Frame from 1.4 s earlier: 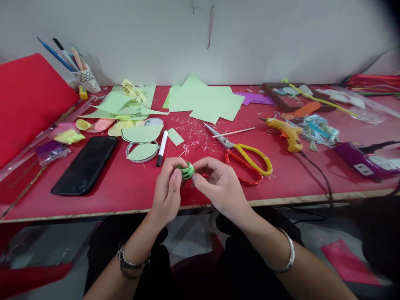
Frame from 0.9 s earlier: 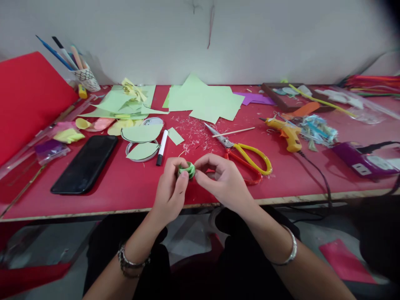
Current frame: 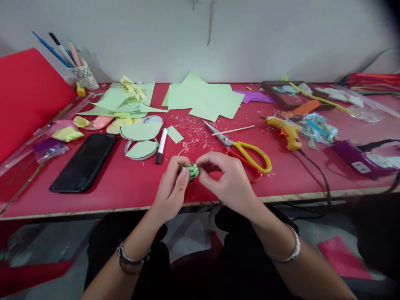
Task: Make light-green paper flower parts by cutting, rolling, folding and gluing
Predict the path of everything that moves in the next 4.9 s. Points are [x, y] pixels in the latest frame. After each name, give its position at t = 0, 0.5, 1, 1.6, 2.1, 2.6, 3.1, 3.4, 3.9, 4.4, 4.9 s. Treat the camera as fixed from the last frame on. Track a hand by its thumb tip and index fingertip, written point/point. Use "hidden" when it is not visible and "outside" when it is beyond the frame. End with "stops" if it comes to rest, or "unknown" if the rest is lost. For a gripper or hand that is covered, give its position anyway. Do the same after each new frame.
rolled light-green paper flower bud: [192, 172] [192, 172] [192, 171] [189, 169] [188, 171] [188, 182] [188, 191] [189, 188] [188, 174] [187, 186] [184, 185]
left hand: [186, 170]/[192, 171] [185, 171]/[191, 168] [190, 171]/[192, 169] [186, 170]/[191, 167] [182, 170]/[188, 168] [191, 193]/[193, 179] [197, 204]/[196, 178] [198, 197]/[195, 173] [197, 180]/[194, 181] [203, 199]/[190, 198] [203, 202]/[195, 195]
right hand: [199, 170]/[193, 170] [197, 175]/[191, 173] [199, 170]/[193, 170] [198, 169]/[192, 169] [194, 176]/[192, 174] [194, 186]/[196, 178] [195, 199]/[191, 194] [196, 193]/[195, 193] [196, 177]/[193, 179] [197, 182]/[184, 170] [197, 193]/[194, 190]

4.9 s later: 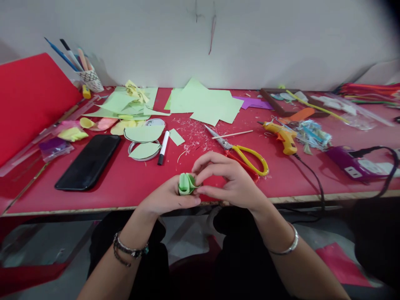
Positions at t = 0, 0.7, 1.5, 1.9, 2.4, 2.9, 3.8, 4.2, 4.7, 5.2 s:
left hand: [204, 200]/[196, 194] [203, 192]/[194, 190] [195, 174]/[194, 189] [190, 177]/[193, 188] [193, 184]/[196, 176] [194, 185]/[197, 177] [187, 180]/[200, 180] [192, 185]/[199, 180] [199, 200]/[197, 179] [194, 192]/[197, 179]
right hand: [199, 191]/[195, 188] [196, 182]/[196, 185] [197, 187]/[195, 187] [198, 182]/[197, 183] [197, 176]/[192, 175] [198, 180]/[193, 184] [200, 187]/[196, 189] [201, 187]/[194, 188] [201, 185]/[195, 190] [197, 187]/[193, 187]

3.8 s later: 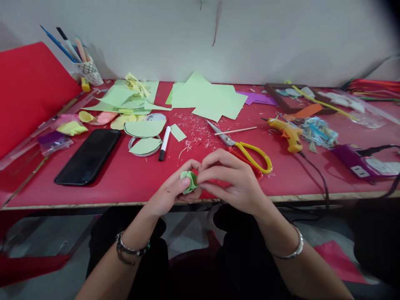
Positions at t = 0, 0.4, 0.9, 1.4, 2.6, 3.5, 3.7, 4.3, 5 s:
rolled light-green paper flower bud: [189, 182] [191, 182] [190, 183] [190, 181] [196, 162] [198, 160] [198, 159] [200, 166] [199, 173]
left hand: [189, 176]/[202, 177] [194, 182]/[201, 177] [201, 197]/[199, 175] [195, 189]/[199, 176] [190, 162]/[194, 183] [194, 164]/[197, 177] [195, 165]/[198, 176] [199, 172]/[199, 172] [197, 178]/[198, 178]
right hand: [202, 184]/[198, 186] [204, 184]/[197, 185] [203, 182]/[197, 187] [199, 184]/[195, 184] [205, 160]/[201, 166] [205, 163]/[203, 163] [208, 158]/[205, 166] [208, 165]/[205, 166] [205, 174]/[200, 176]

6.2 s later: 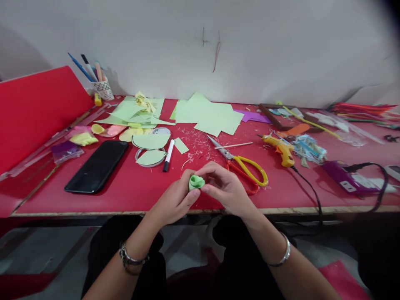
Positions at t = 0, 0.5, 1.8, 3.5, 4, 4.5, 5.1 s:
rolled light-green paper flower bud: [196, 182] [195, 187] [190, 178] [218, 158] [218, 160] [203, 169] [192, 174]
left hand: [199, 188]/[200, 183] [198, 196]/[201, 184] [191, 178]/[190, 161] unknown
right hand: [201, 186]/[196, 176] [200, 197]/[198, 174] [193, 193]/[190, 196] [212, 168]/[206, 166] [210, 173]/[205, 170] [199, 183]/[197, 180] [195, 188]/[196, 186]

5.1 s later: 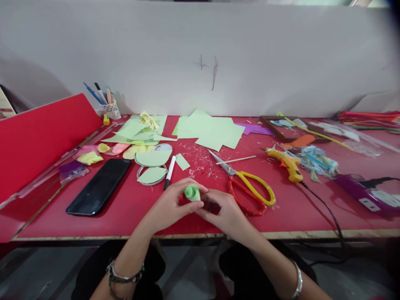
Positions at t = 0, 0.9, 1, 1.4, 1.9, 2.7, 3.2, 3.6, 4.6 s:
rolled light-green paper flower bud: [193, 194] [199, 205] [201, 206] [207, 200] [208, 200] [197, 200] [208, 181] [212, 172] [232, 117]
left hand: [202, 201]/[205, 191] [194, 204]/[193, 206] [196, 207]/[194, 208] [199, 205]/[202, 193] [200, 204]/[199, 201] [201, 201]/[198, 206] stops
right hand: [196, 209]/[197, 207] [198, 209]/[192, 203] [198, 210]/[191, 205] [201, 204]/[197, 192] [204, 204]/[201, 188] [203, 200]/[199, 194] [204, 188]/[203, 191] [209, 179]/[208, 181] [232, 122]/[235, 121]

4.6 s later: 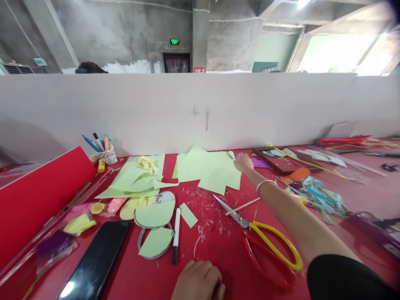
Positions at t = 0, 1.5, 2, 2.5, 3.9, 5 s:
rolled light-green paper flower bud: [232, 156] [237, 143] [252, 163] [224, 224] [264, 232] [212, 264]
right hand: [233, 161]/[235, 159] [235, 148]/[235, 147] [249, 180]/[253, 178] [233, 256]/[233, 248] [259, 256]/[260, 250] [235, 266]/[233, 259]

